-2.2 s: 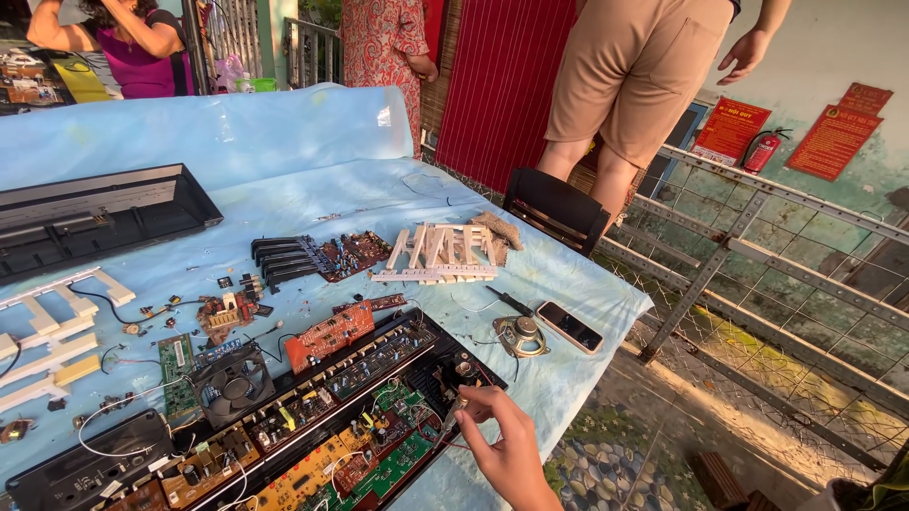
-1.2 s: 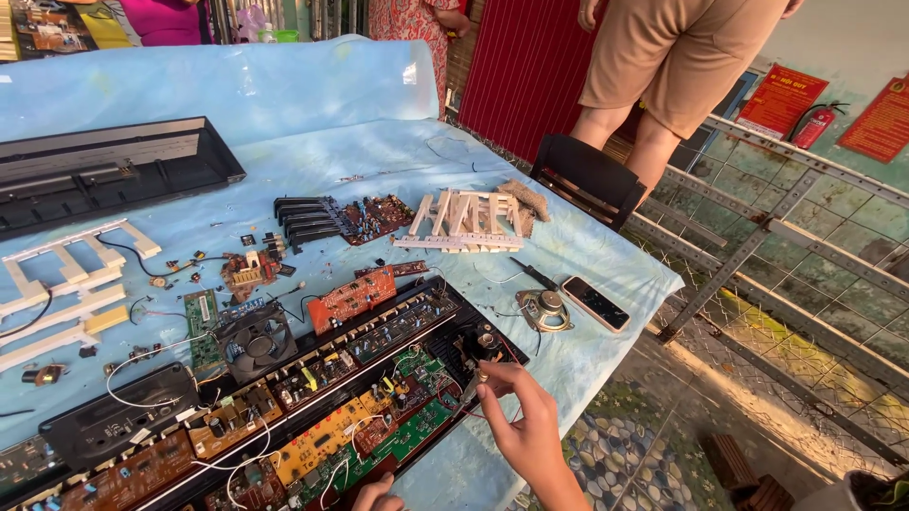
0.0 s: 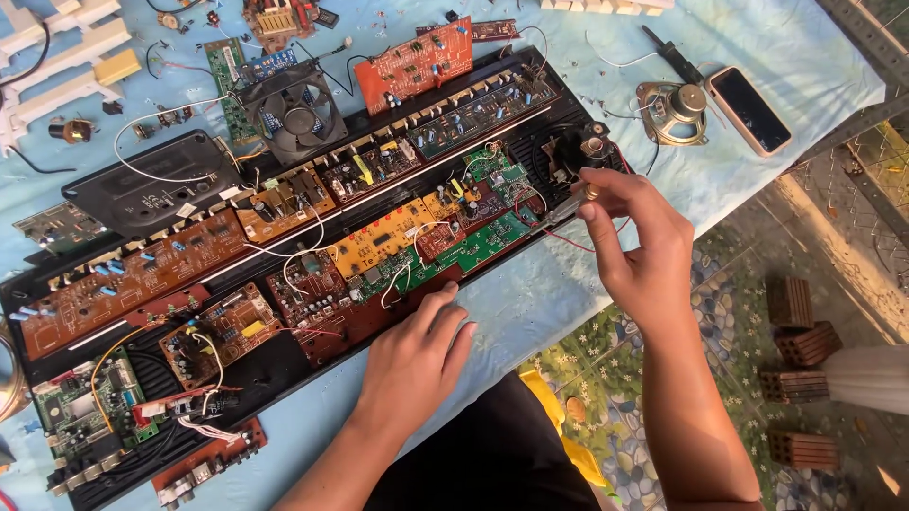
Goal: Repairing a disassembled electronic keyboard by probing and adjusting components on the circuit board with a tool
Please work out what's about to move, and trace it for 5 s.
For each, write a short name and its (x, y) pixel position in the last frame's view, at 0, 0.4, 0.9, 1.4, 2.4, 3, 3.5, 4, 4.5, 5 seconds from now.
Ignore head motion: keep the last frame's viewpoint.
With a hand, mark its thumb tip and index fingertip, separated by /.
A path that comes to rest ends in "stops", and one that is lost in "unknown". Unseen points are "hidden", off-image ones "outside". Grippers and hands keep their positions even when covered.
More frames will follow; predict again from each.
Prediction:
clear tester screwdriver with brass cap: (564, 212) (569, 208) (568, 208) (623, 214) (548, 243) (547, 245) (608, 226) (561, 208) (561, 207) (488, 239)
left hand: (471, 327)/(460, 324) (471, 327)/(460, 324) (470, 326)/(459, 323) (483, 326)/(483, 283) (474, 329)/(477, 283) (475, 329)/(475, 285) (483, 330)/(477, 293) (482, 333)/(477, 294) (482, 332)/(475, 296) (467, 325)/(466, 282)
right hand: (586, 203)/(587, 178) (589, 202)/(594, 177) (590, 201)/(594, 177) (654, 194)/(654, 167) (531, 261)/(518, 216) (532, 265)/(520, 221) (618, 202)/(605, 192) (582, 199)/(588, 177) (581, 200)/(582, 171) (471, 242)/(460, 224)

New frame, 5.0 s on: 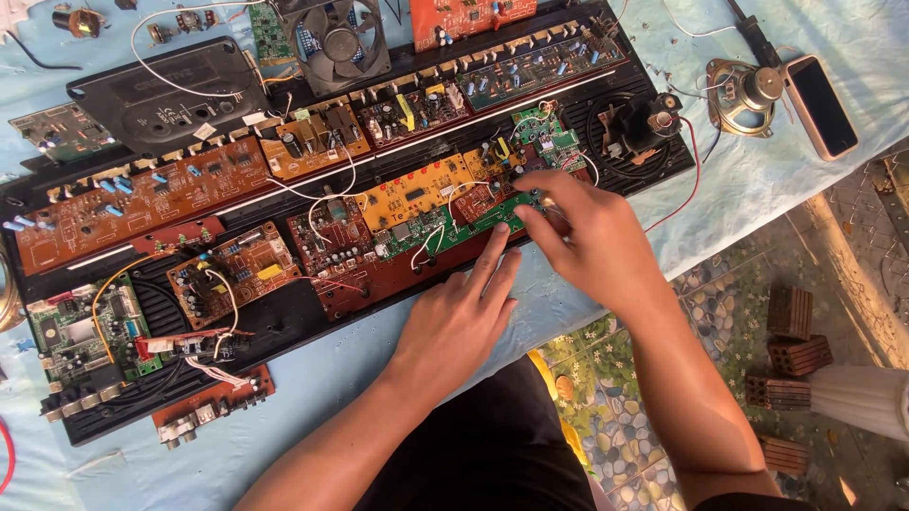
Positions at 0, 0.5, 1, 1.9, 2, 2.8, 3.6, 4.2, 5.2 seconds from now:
clear tester screwdriver with brass cap: (548, 207) (510, 185) (511, 187) (581, 203) (583, 205) (585, 211) stops
left hand: (505, 297)/(513, 251) (506, 305)/(513, 257) (508, 306)/(514, 258) (517, 287)/(513, 249) (514, 268)/(515, 241) (502, 258)/(509, 243) (508, 274)/(511, 251) (531, 311)/(527, 267) (519, 306)/(520, 266)
right hand: (527, 209)/(519, 187) (500, 195)/(499, 182) (499, 195)/(500, 184) (551, 208)/(558, 198) (555, 213)/(560, 202) (561, 220)/(565, 205) (557, 220)/(562, 204) (565, 217)/(564, 202) (568, 227)/(560, 204)

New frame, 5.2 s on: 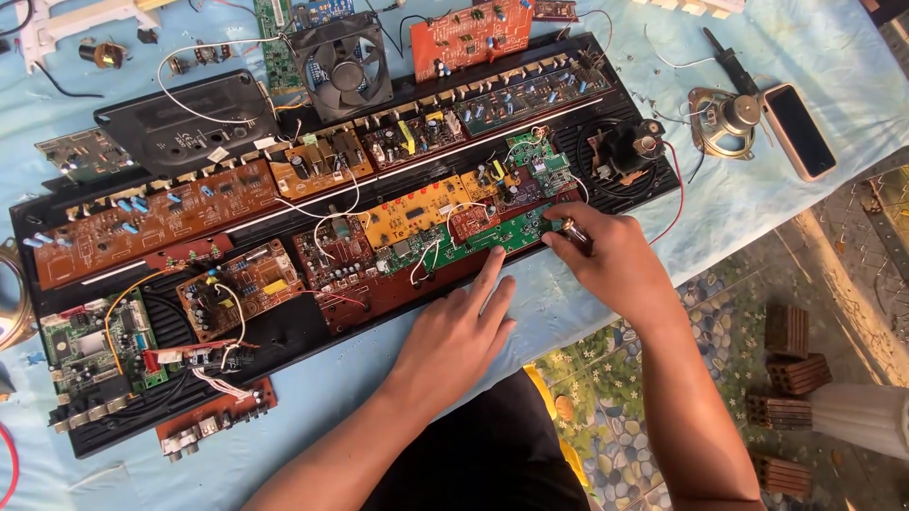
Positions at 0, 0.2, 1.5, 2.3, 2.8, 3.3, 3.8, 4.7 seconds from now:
clear tester screwdriver with brass cap: (571, 230) (570, 229) (655, 197) (653, 194) (647, 175) (645, 168) (638, 167) (619, 172)
right hand: (554, 243)/(545, 222) (552, 242)/(546, 221) (669, 189)/(688, 170) (670, 186)/(685, 168) (674, 164)/(675, 145) (671, 155)/(670, 134) (659, 153)/(657, 134) (627, 168)/(624, 144)

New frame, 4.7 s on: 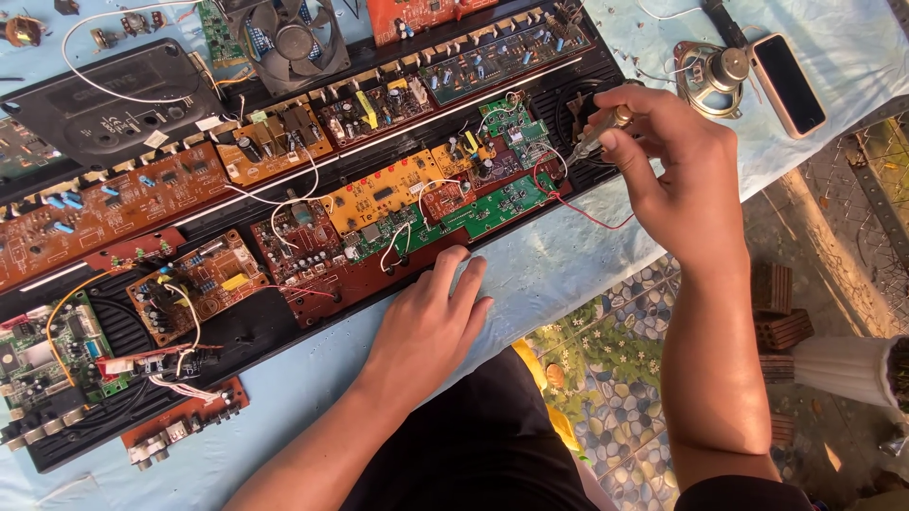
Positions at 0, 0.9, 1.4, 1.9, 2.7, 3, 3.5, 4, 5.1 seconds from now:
clear tester screwdriver with brass cap: (596, 136) (601, 141) (600, 140) (599, 145) (589, 140) (600, 124) (675, 116) (670, 123) (663, 115)
right hand: (605, 131)/(601, 104) (608, 138)/(604, 118) (616, 134)/(622, 117) (615, 135)/(607, 115) (594, 135)/(589, 119) (602, 126)/(606, 106) (721, 109)/(711, 110) (696, 124)/(708, 104) (673, 111)/(688, 100)

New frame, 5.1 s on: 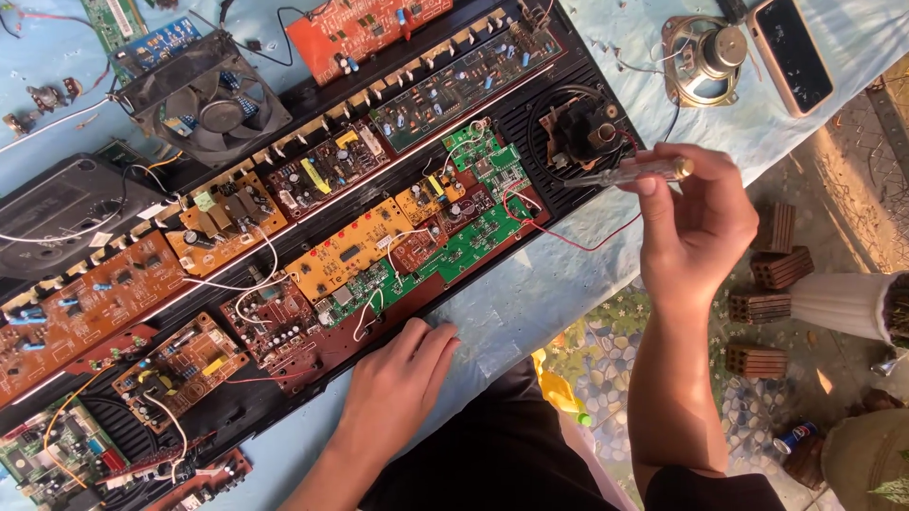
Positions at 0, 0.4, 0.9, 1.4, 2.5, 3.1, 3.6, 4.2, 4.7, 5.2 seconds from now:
clear tester screwdriver with brass cap: (631, 175) (627, 168) (610, 173) (601, 177) (597, 187) (594, 176) (572, 100) (552, 100) (560, 73) (558, 76)
right hand: (641, 173)/(657, 157) (638, 166)/(653, 150) (603, 173)/(641, 159) (604, 180)/(615, 166) (618, 177)/(634, 170) (637, 174)/(631, 152) (603, 96)/(601, 74) (574, 99)/(568, 77) (582, 41)/(589, 34) (562, 39)/(593, 41)

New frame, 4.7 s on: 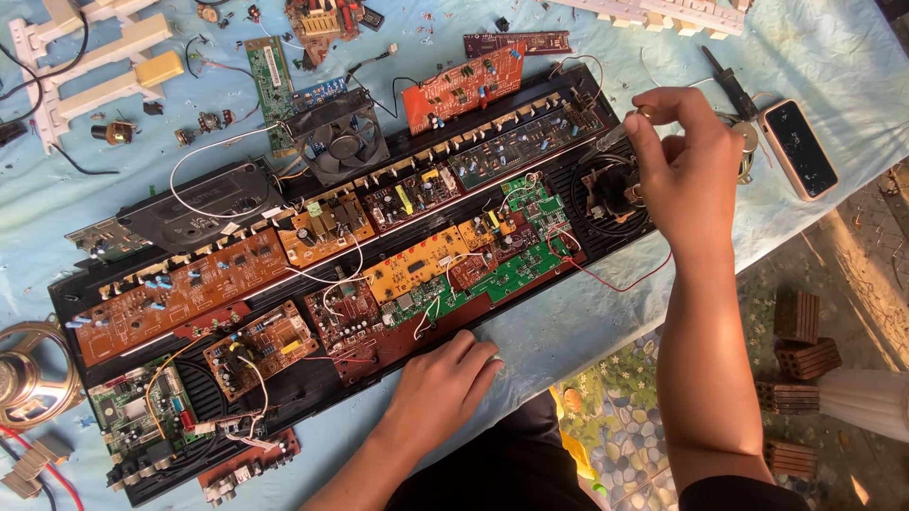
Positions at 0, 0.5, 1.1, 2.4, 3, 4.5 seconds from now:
right hand: (632, 115)/(638, 111) (616, 114)/(639, 116) (617, 118)/(642, 125) (605, 129)/(621, 122) (612, 122)/(625, 126) (621, 131)/(655, 123)

